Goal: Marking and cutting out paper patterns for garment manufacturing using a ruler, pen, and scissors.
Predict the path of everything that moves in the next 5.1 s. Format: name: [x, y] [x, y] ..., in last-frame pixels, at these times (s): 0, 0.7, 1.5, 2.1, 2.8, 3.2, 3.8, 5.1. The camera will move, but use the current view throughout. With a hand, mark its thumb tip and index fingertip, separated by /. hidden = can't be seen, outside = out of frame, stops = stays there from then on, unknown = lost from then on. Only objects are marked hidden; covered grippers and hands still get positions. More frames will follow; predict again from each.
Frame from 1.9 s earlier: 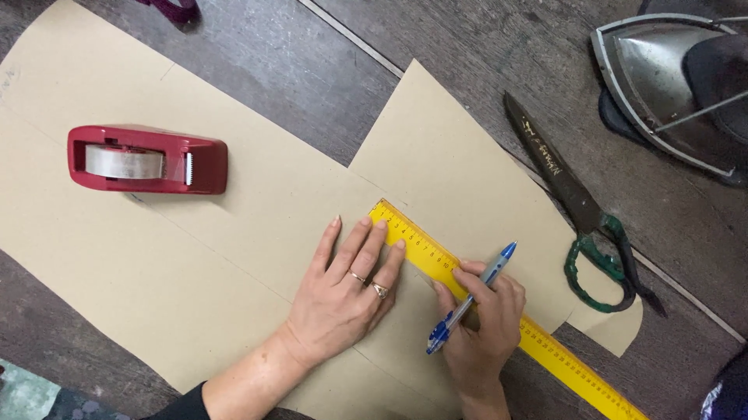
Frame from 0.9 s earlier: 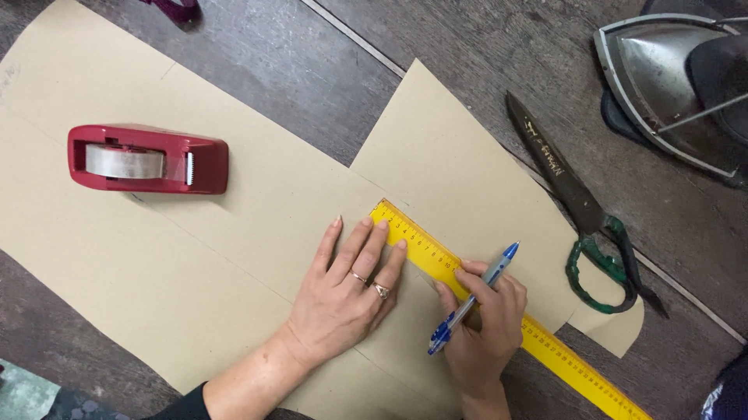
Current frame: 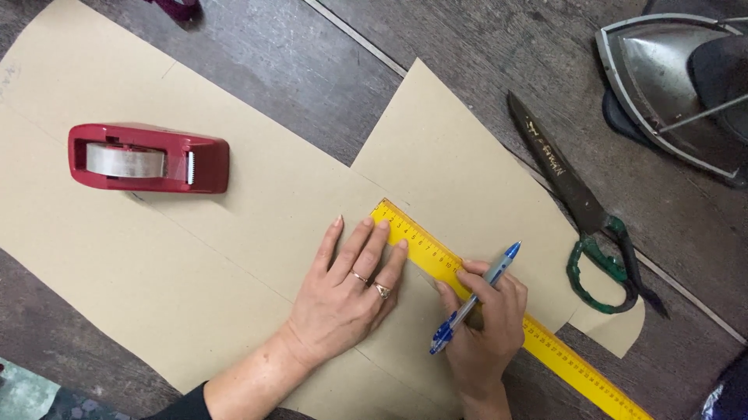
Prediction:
yellow ruler: [531, 334] [531, 335] [535, 340] [534, 339] [482, 309] [485, 317] [495, 326] [506, 349]
blue and clear ballpoint pen: [476, 297] [475, 297] [475, 296] [475, 295] [517, 269] [443, 156] [403, 162] [508, 332]
left hand: [400, 275]/[405, 245] [400, 275]/[405, 246] [402, 279]/[409, 245] [402, 279]/[409, 243] [397, 280]/[407, 240] [409, 278]/[412, 243] [413, 276]/[412, 244] outside/[298, 411]
right hand: [436, 285]/[463, 273] [437, 284]/[461, 273] [436, 281]/[462, 271] [435, 282]/[462, 271] [483, 253]/[484, 219] [395, 178]/[389, 171] [372, 189]/[375, 185] [492, 363]/[483, 312]

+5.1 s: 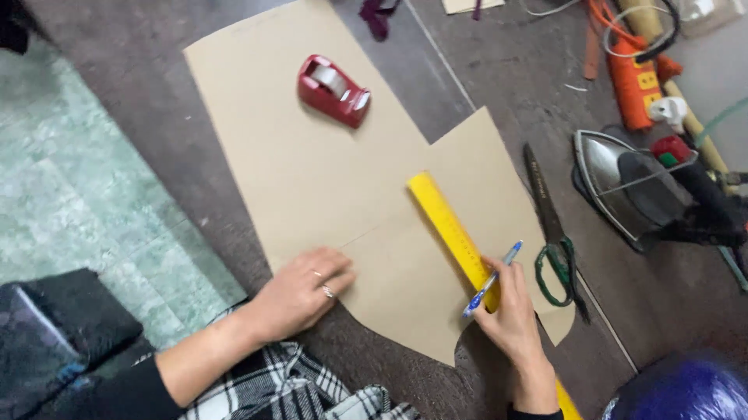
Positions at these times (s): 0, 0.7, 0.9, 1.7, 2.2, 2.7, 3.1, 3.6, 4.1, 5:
yellow ruler: [489, 289] [343, 248] [341, 247] [353, 230] stops
blue and clear ballpoint pen: [493, 278] [415, 213] [454, 196] [462, 189] stops
left hand: [338, 290]/[353, 273] [258, 301]/[253, 272] [264, 303]/[254, 271] [270, 287]/[272, 272] [271, 284]/[273, 271] [270, 284]/[272, 271] [272, 282]/[272, 271] stops
right hand: [475, 302]/[480, 260] [391, 232]/[394, 200] [427, 211]/[440, 177] [430, 200]/[447, 167] [432, 196]/[447, 167] stops

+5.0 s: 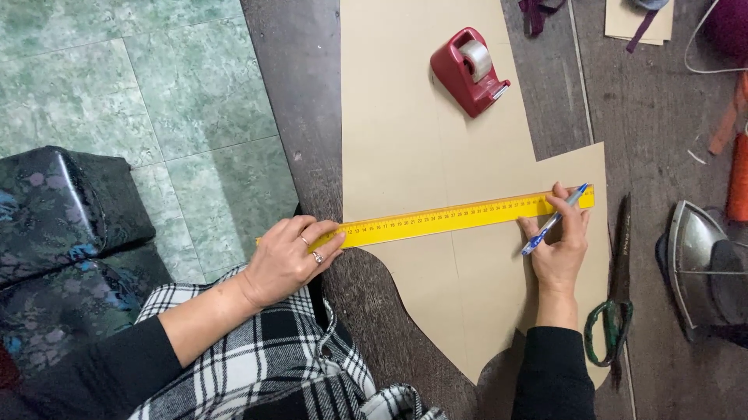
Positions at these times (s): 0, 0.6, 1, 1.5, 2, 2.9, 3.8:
blue and clear ballpoint pen: [555, 218] [553, 221] [554, 219] [556, 218] [555, 218] [392, 217] [414, 209]
left hand: [339, 246]/[339, 240] [337, 252]/[341, 241] [346, 272]/[347, 259] [382, 267]/[403, 236] [395, 268]/[416, 232] [382, 264]/[377, 264] [389, 263]/[377, 253]
right hand: [521, 216]/[548, 196] [516, 219]/[545, 197] [518, 216]/[546, 195] [516, 218]/[546, 196] [519, 217]/[547, 195] [368, 226]/[361, 218] [390, 218]/[386, 214]

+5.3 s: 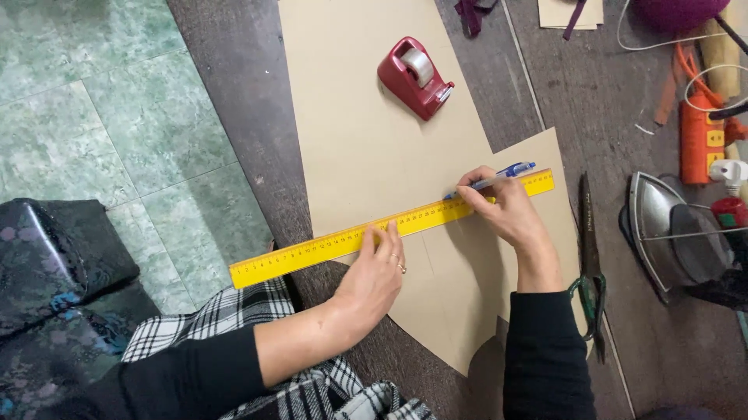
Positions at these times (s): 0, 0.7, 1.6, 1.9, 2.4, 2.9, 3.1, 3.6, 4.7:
yellow ruler: [401, 225] [403, 224] [412, 218] [411, 218] [409, 219] [398, 227] [392, 225] [439, 134] outside
blue and clear ballpoint pen: [490, 181] [465, 186] [541, 166] [541, 166] [513, 174] [387, 205] [436, 207] [507, 162] [524, 102]
left hand: [387, 272]/[396, 243] [424, 258]/[428, 236] [416, 252]/[433, 229] [416, 252]/[432, 229] [418, 252]/[434, 229] [391, 274]/[411, 258] [292, 288]/[328, 236] [331, 146]/[358, 141] outside
right hand: [459, 190]/[460, 189] [442, 198]/[440, 193] [515, 173]/[514, 169] [517, 172]/[517, 169] [483, 180]/[482, 176] [366, 207]/[347, 195] [402, 220]/[402, 187] [496, 153]/[512, 134] [635, 2]/outside

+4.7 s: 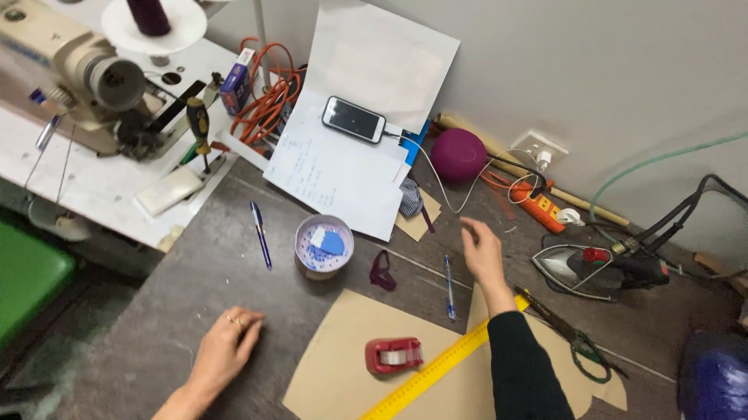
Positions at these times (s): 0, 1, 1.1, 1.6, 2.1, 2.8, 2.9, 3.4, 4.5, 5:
white sheet with colorful printed side: [380, 61] [380, 61] [380, 61] [383, 64] [380, 64] [350, 65] [347, 63] [343, 64] [357, 77] [356, 77]
left hand: [259, 324]/[264, 318] [249, 201]/[237, 219] [252, 200]/[242, 220] [253, 201]/[244, 219] [262, 180]/[256, 187] [364, 94]/[375, 91] [357, 90]/[361, 92] [346, 88]/[340, 94] [351, 97]/[345, 101] [352, 99]/[346, 102]
right hand: [464, 231]/[460, 218] [455, 68]/[468, 64] [453, 58]/[466, 56] [452, 57]/[461, 51] [446, 60]/[455, 51] [410, 95]/[404, 95] [423, 101]/[419, 103] [418, 139]/[405, 110] [406, 130]/[406, 109] [399, 126]/[398, 102]

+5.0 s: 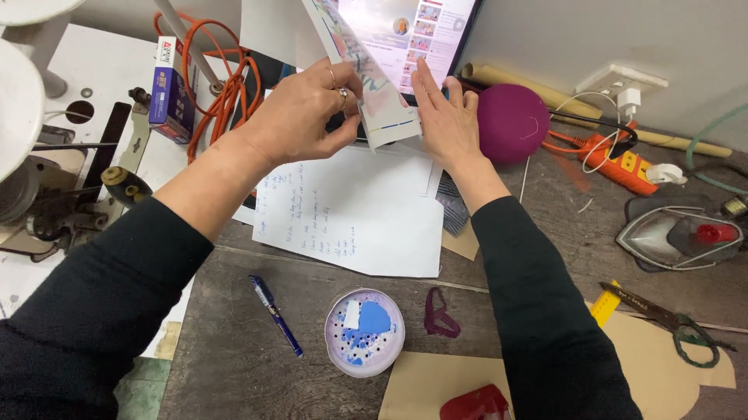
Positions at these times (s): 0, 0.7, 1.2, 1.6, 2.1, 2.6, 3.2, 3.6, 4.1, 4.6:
white sheet with colorful printed side: [348, 61] [348, 64] [334, 68] [311, 115] [296, 139] [310, 112] [312, 96] [334, 126] [351, 131] [380, 31]
left hand: [356, 116]/[347, 120] [354, 118]/[347, 123] [372, 136]/[361, 143] [366, 195]/[367, 184] [361, 215]/[359, 203] [365, 172]/[368, 167] [374, 153]/[398, 120] [271, 195]/[277, 164] [257, 242]/[246, 203] [259, 295]/[246, 266]
right hand: [424, 109]/[415, 74] [420, 109]/[414, 74] [413, 141]/[402, 110] [430, 121]/[392, 107] [335, 98]/[311, 79] [445, 145]/[404, 108] [441, 114]/[423, 106] [436, 139]/[419, 129] [447, 144]/[433, 133] [468, 73]/[463, 75]

